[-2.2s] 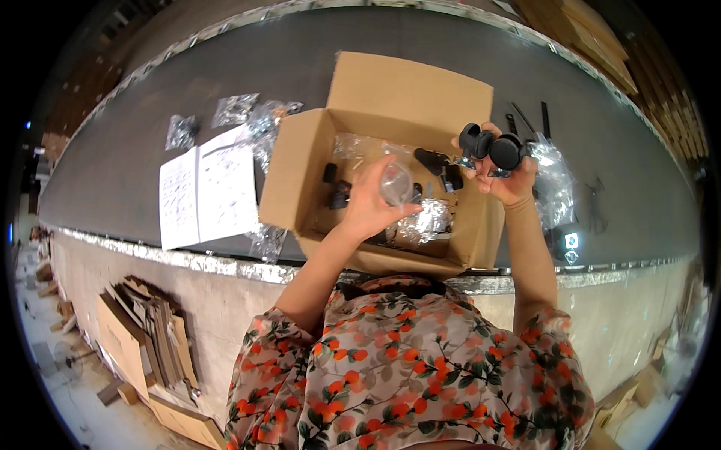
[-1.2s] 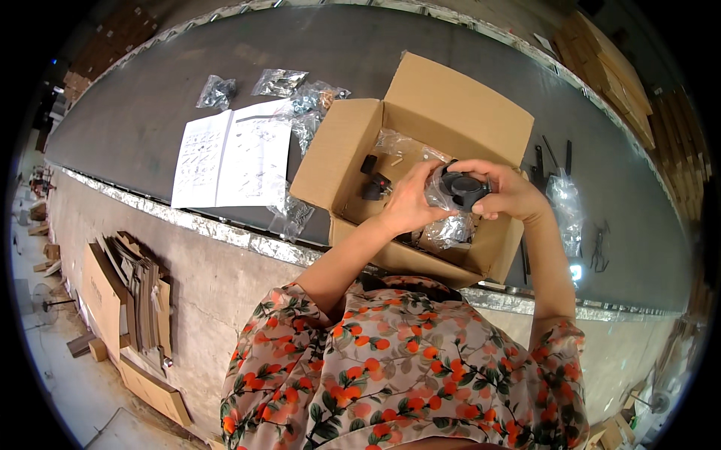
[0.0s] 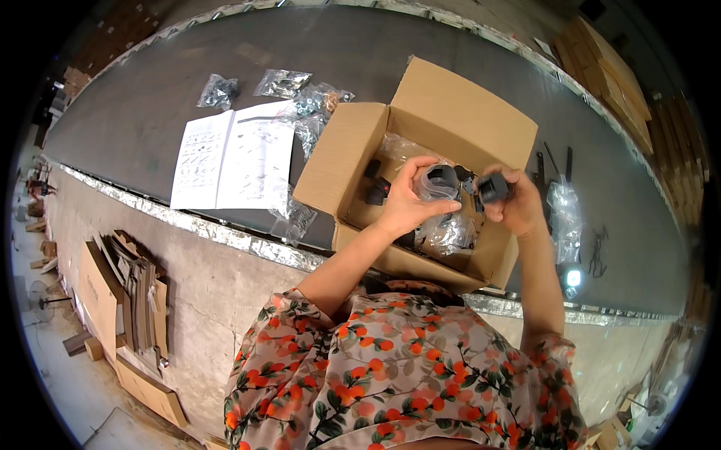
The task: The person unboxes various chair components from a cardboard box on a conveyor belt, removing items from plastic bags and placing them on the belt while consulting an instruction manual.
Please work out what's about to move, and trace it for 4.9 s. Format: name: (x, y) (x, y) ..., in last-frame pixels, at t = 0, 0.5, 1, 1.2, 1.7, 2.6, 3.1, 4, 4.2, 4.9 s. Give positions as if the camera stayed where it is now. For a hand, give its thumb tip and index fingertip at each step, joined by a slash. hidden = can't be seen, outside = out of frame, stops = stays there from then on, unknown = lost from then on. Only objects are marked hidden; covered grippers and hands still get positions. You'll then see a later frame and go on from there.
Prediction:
black caster wheel: (440, 181) (440, 179) (444, 187) (448, 192) (442, 201) hidden hidden hidden hidden hidden
black caster wheel: (491, 189) (486, 216) (477, 211) (477, 214) (472, 216) (463, 216) (452, 221) (448, 209) (466, 193) (451, 201)
clear zip bag for casters: (436, 186) (438, 185) (445, 194) (448, 197) (444, 204) (443, 204) (441, 210) (440, 216) (444, 205) (433, 210)
left hand: (456, 209)/(438, 164) (453, 205)/(437, 157) (451, 214)/(441, 161) (452, 220)/(445, 165) (454, 226)/(449, 172) (441, 196)/(444, 174) (434, 195)/(436, 186) (428, 198)/(430, 195) (426, 191)/(432, 187) (432, 191)/(437, 189)
right hand: (504, 169)/(484, 174) (472, 188)/(461, 200) (463, 191)/(467, 196) (463, 205)/(475, 201) (455, 205)/(452, 199) (452, 191)/(447, 197) (447, 206)/(454, 212) (448, 190)/(450, 207) (473, 191)/(460, 188) (458, 213)/(453, 204)

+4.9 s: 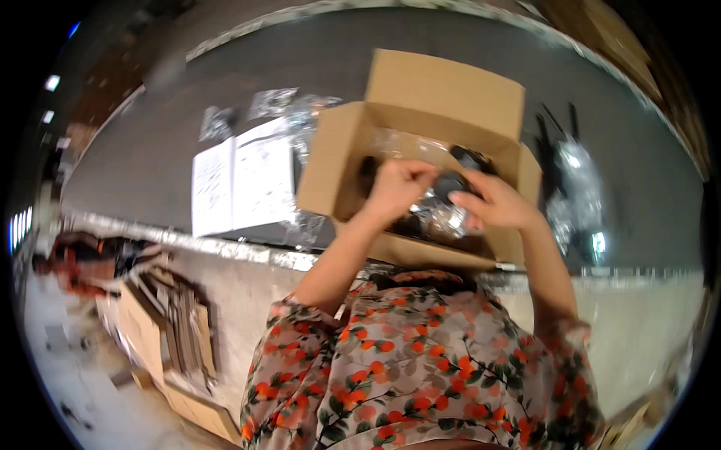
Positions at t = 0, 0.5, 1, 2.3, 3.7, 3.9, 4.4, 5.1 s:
black caster wheel: hidden hidden hidden hidden (438, 195) (427, 182) (422, 175) (434, 187)
black caster wheel: (451, 187) (463, 193) (476, 194) hidden (472, 182) (462, 186) (454, 177) (466, 176)
clear zip bag for casters: (435, 199) (454, 215) (463, 210) (447, 201) (457, 186) (451, 180) (445, 176) (453, 176)
left hand: (432, 179)/(438, 176) (444, 190)/(449, 188) (452, 192)/(456, 187) (430, 175)/(433, 174) (422, 159)/(454, 162) (436, 194)/(447, 165) (444, 199)/(439, 164) (434, 180)/(444, 170)
right hand: (458, 198)/(455, 189) (467, 206)/(465, 196) (471, 190)/(479, 184) (468, 204)/(465, 197) (493, 174)/(484, 165) (492, 195)/(483, 176) (472, 196)/(479, 168) (500, 179)/(489, 159)

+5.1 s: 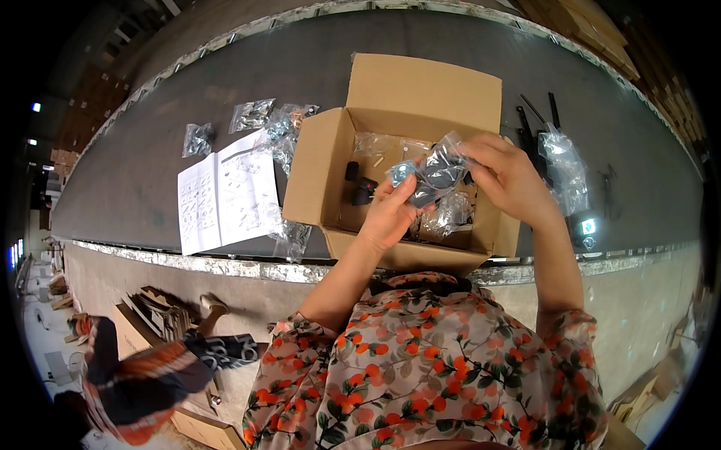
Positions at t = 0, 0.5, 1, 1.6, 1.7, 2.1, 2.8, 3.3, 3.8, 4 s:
black caster wheel: (412, 184) (416, 193) (422, 196) (414, 199) (422, 199) hidden hidden hidden hidden hidden
clear zip bag for casters: (430, 172) (430, 179) (436, 170) (428, 175) (435, 176) (434, 173) (444, 186) (439, 198) (421, 198) (435, 189)
left hand: (412, 178)/(420, 167) (421, 185)/(416, 171) (416, 180)/(415, 172) (406, 175)/(410, 169) (411, 177)/(415, 170) (409, 174)/(413, 168) (425, 173)/(427, 145) (422, 170)/(426, 165) (422, 181)/(420, 176) (433, 168)/(433, 164)
right hand: (477, 169)/(463, 150) (464, 161)/(458, 131) (444, 188)/(443, 160) (433, 198)/(433, 162) (439, 194)/(437, 158) (450, 173)/(445, 154) (466, 155)/(460, 165) (451, 176)/(448, 173) (441, 178)/(440, 179) (456, 167)/(457, 167)

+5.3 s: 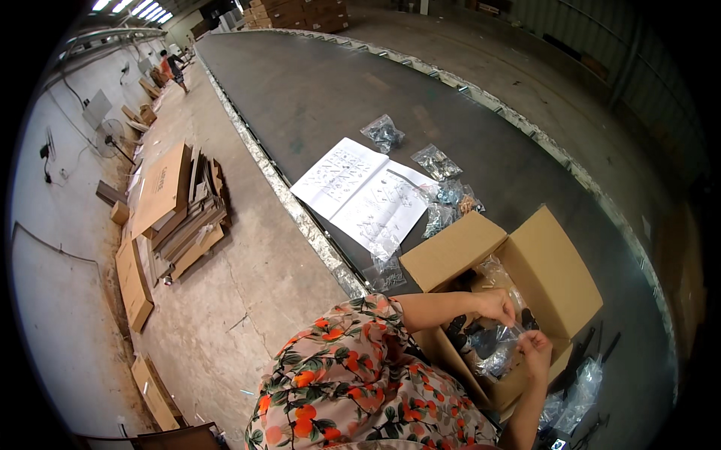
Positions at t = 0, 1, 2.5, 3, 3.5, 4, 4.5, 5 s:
left hand: (507, 326)/(509, 323) (505, 330)/(507, 327) (497, 323)/(497, 323) (491, 313)/(492, 314) (494, 318)/(495, 318) (496, 321)/(495, 320) (497, 315)/(496, 315) (496, 306)/(495, 306)
right hand: (520, 336)/(521, 337) (513, 335)/(514, 335) (502, 332)/(503, 331) (495, 328)/(495, 327) (496, 327)/(496, 326) (496, 329)/(496, 327) (498, 332)/(498, 331) (501, 335)/(501, 334)

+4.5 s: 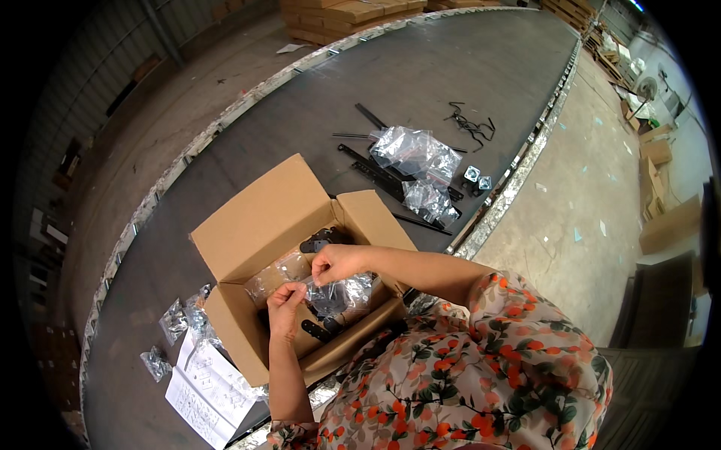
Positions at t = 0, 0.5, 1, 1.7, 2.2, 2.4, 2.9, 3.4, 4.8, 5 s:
clear zip bag for casters: (327, 295) (319, 293) (318, 295) (324, 281) (325, 279) (328, 282) (330, 281) (235, 293) (163, 340) (163, 340)
left hand: (301, 287)/(302, 287) (293, 287)/(294, 287) (294, 289)/(294, 288) (297, 279)/(299, 278) (306, 271)/(306, 269) (315, 274)/(313, 271) (317, 273)/(316, 274) (213, 323)/(214, 318) (230, 314)/(226, 313) (242, 333)/(235, 329)
right hand: (320, 286)/(320, 284) (323, 283)/(323, 280) (318, 284)/(318, 282) (333, 267)/(333, 265) (329, 259)/(331, 259) (327, 265)/(329, 264) (324, 264)/(326, 262) (322, 235)/(327, 242) (340, 295)/(320, 284) (345, 295)/(318, 287)

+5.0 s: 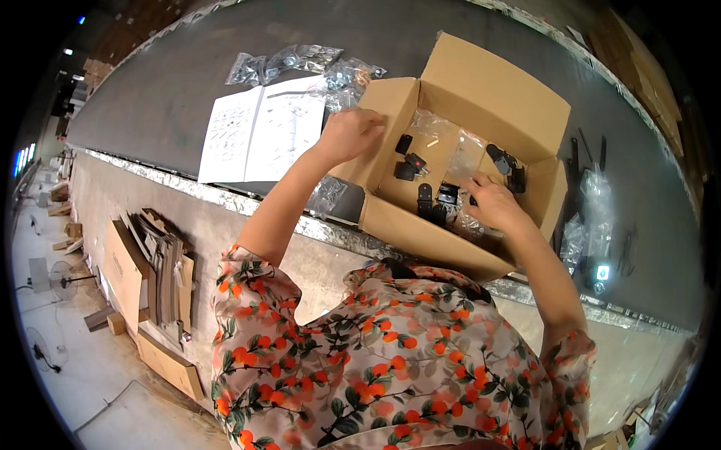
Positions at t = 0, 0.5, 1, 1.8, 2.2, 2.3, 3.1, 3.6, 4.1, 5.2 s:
black square bracket: (448, 195) (444, 204) (473, 182) stops
empty clear plastic bag: (472, 222) (472, 222) (472, 222) (472, 222) (472, 222) (472, 222) (494, 196) (490, 186) (472, 220) (471, 207)
left hand: (378, 130)/(375, 121) (406, 178)/(418, 167) (408, 169)/(409, 166) (406, 183)/(414, 162) (401, 179)/(416, 159) (400, 179)/(416, 159) (400, 178)/(414, 162) (443, 184)/(436, 167) (458, 208)/(450, 200) (439, 193)/(441, 188)
right hand: (468, 211)/(460, 182) (452, 218)/(441, 190) (475, 198)/(472, 168) (477, 197)/(468, 170) (485, 201)/(482, 177) (490, 210)/(488, 189) (512, 190)/(508, 186) (507, 189)/(502, 181) (484, 222)/(481, 213) (546, 237)/(558, 226)

